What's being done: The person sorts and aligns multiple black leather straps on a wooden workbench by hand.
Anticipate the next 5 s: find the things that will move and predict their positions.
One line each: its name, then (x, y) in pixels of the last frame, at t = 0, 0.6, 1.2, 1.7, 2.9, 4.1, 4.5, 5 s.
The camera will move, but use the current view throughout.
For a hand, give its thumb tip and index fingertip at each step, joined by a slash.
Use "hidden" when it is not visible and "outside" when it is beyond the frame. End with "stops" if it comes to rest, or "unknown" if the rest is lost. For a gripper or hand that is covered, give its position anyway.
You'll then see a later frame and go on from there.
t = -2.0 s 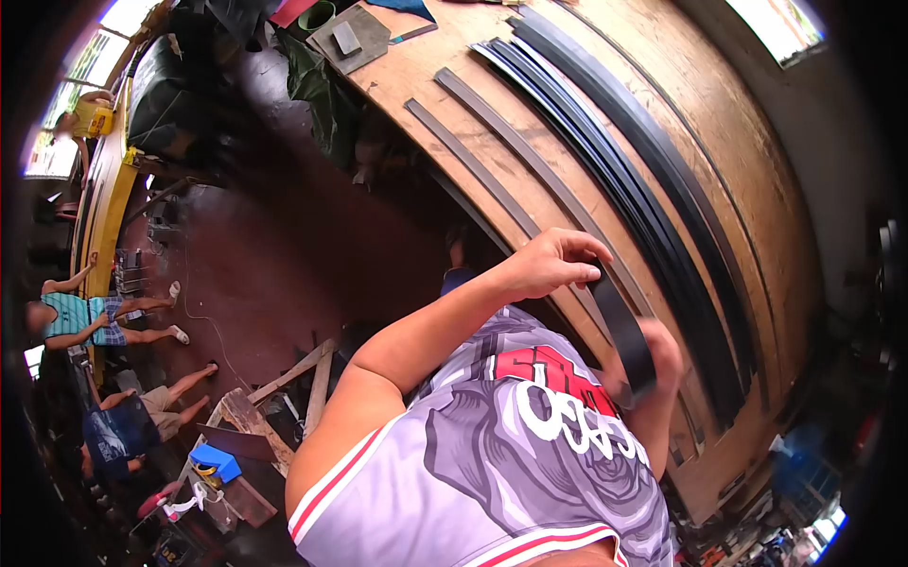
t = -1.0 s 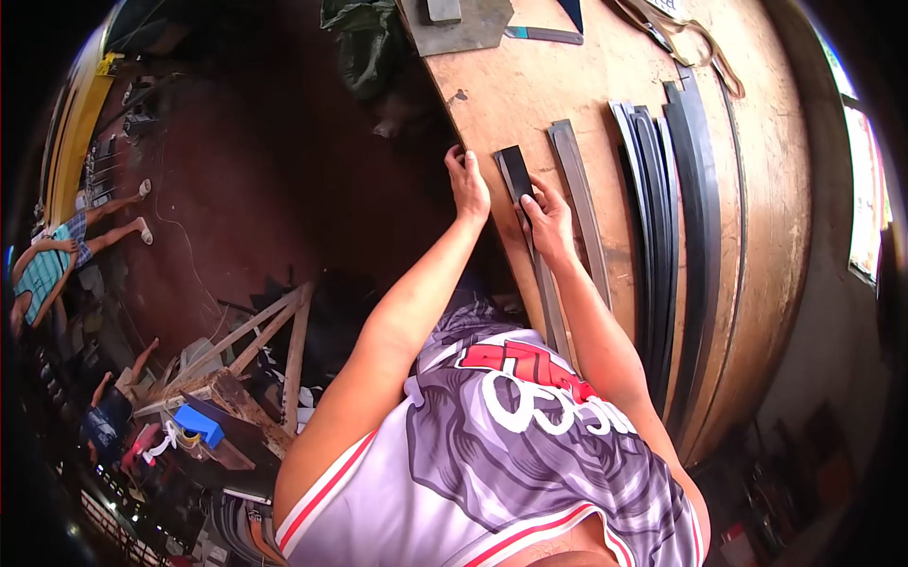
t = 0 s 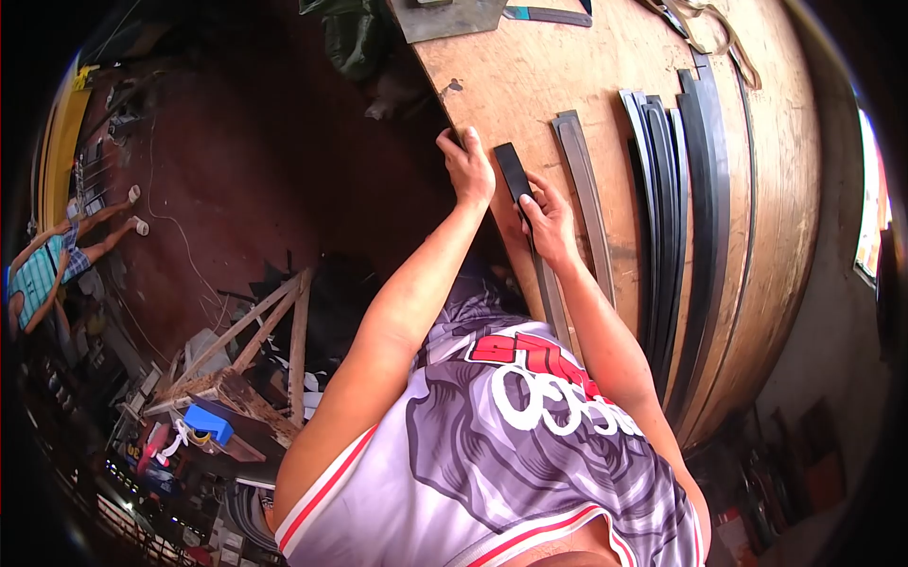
black leather strap: (514, 173) (518, 181) (527, 191) (532, 197) (541, 216) (539, 224) stops
left hand: (469, 129)/(452, 130) (472, 133)/(457, 135) (482, 142)/(468, 143) (505, 157)/(479, 141) (528, 190)/(503, 171) (523, 183)/(498, 162) stops
right hand: (522, 199)/(524, 175) (523, 204)/(527, 179) (530, 213)/(533, 189) (539, 222)/(542, 199) (548, 238)/(549, 215) (548, 255)/(557, 233) stops

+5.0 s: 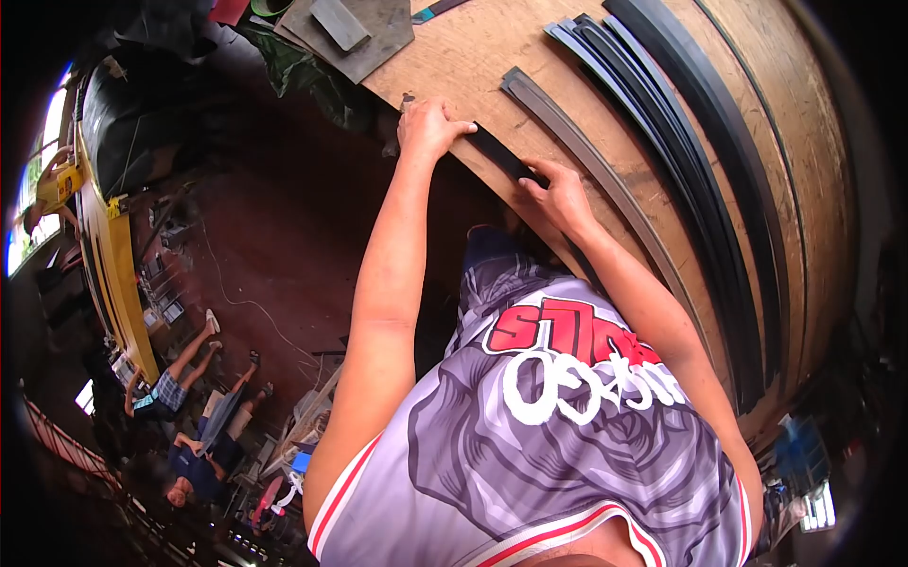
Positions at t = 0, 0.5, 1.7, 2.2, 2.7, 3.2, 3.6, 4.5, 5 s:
black leather strap: (505, 159) (503, 157) (500, 152) (510, 160) (513, 159) (518, 157) (519, 158) (521, 165) (524, 166)
left hand: (473, 130)/(441, 121) (471, 130)/(440, 121) (481, 135)/(464, 116) (474, 125)/(455, 110) (474, 123)/(456, 107) (479, 122)/(460, 105) (481, 123)/(462, 107) (486, 133)/(467, 113) (501, 166)/(499, 123)
right hand: (525, 181)/(527, 160) (522, 180)/(525, 161) (515, 173)/(521, 147) (541, 193)/(542, 174) (542, 190)/(543, 173) (547, 189)/(549, 172) (550, 192)/(552, 174) stops

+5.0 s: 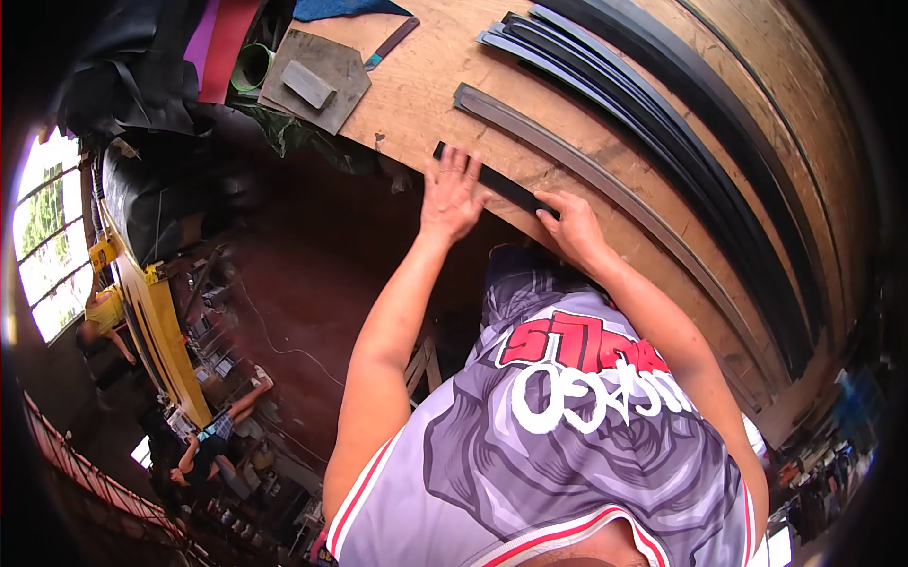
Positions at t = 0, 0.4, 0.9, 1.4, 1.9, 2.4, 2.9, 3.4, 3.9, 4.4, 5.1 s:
black leather strap: (509, 189) (502, 179) (516, 178) (524, 184) (519, 189) (513, 194) (512, 195) (487, 180) (499, 180) (534, 199) (537, 207)
left hand: (488, 194)/(474, 152) (484, 166)/(445, 146) (483, 152)/(444, 137) (475, 149)/(440, 132) (468, 151)/(431, 136) (463, 156)/(424, 140) (461, 160)/(422, 144) (540, 239)/(537, 193) (434, 146)/(394, 118) (497, 163)/(456, 142) (481, 156)/(441, 138)
right hand: (542, 213)/(540, 195) (525, 196)/(522, 180) (536, 192)/(534, 167) (555, 213)/(553, 188) (550, 214)/(549, 193) (545, 218)/(545, 199) (544, 222)/(543, 201) (545, 222)/(544, 202) (554, 220)/(554, 201) (565, 231)/(567, 205) (575, 237)/(573, 216)

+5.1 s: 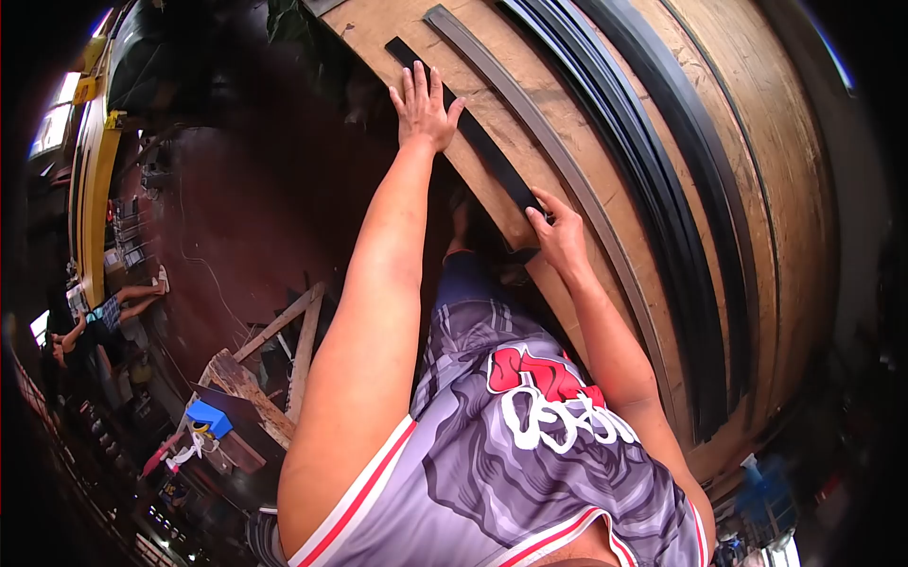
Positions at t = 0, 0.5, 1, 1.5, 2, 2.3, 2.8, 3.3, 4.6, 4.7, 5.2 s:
black leather strap: (499, 167) (492, 166) (482, 166) (474, 157) (476, 140) (495, 160) (512, 195) (496, 178) (489, 194) stops
right hand: (529, 211)/(536, 190) (518, 209)/(524, 188) (509, 209)/(515, 189) (514, 210)/(520, 191) (533, 224)/(539, 205) (541, 229)/(547, 212) (530, 221)/(539, 206) (507, 237)/(518, 216) (523, 250)/(527, 230) stops

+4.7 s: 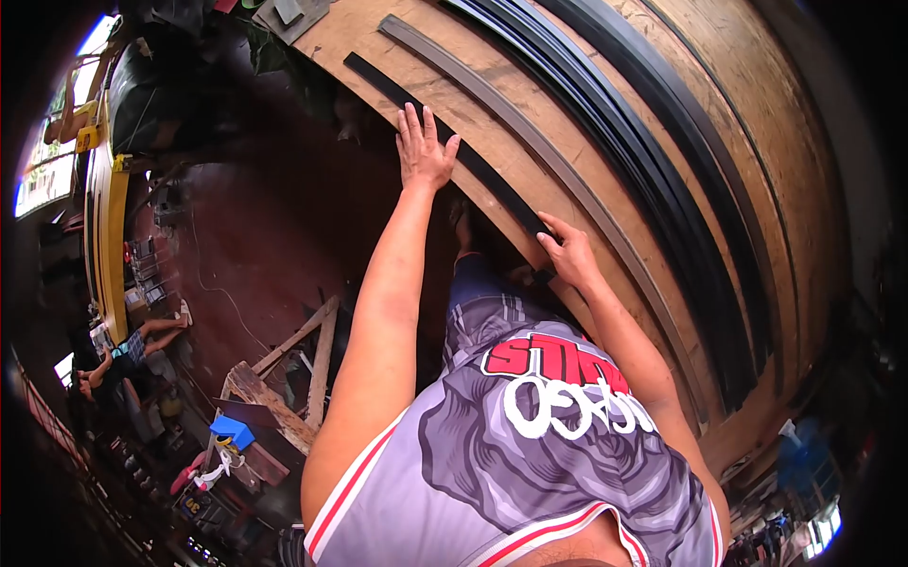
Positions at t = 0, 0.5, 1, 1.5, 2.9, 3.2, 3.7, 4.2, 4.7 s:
black leather strap: (495, 181) (494, 182) (495, 184) (484, 170) (504, 187) (483, 166) stops
right hand: (540, 236)/(541, 214) (540, 236)/(540, 215) (539, 234)/(540, 213) (548, 239)/(547, 219) (548, 241)/(548, 220) (548, 238)/(548, 218) (548, 238)/(551, 227) (553, 234)/(550, 225) (550, 256)/(555, 255)

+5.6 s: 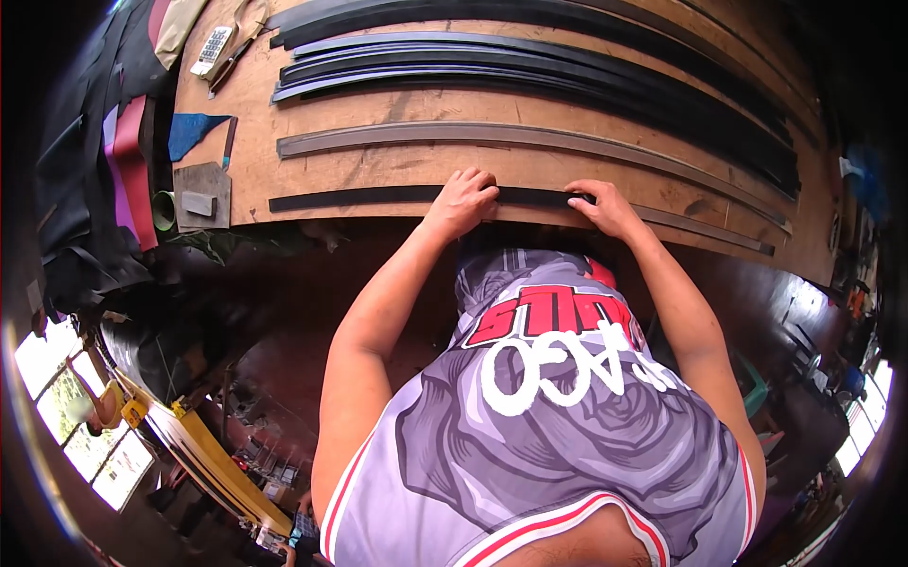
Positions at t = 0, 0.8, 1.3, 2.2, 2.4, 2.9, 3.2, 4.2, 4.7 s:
black leather strap: (522, 196) (546, 198) (490, 194) (517, 196) (533, 195) (537, 195) (555, 202) (573, 199) (576, 200)
left hand: (492, 205)/(493, 197) (522, 209)/(526, 200) (547, 211)/(552, 199) (452, 207)/(407, 200) (509, 184)/(457, 183) (510, 183)/(456, 183) unknown
right hand: (572, 202)/(569, 190) (572, 202)/(570, 190) (571, 201)/(569, 190) (566, 198)/(564, 188) (565, 196)/(562, 185) (586, 215)/(577, 203) (602, 217)/(595, 214) (615, 203)/(599, 192) (618, 204)/(603, 192)

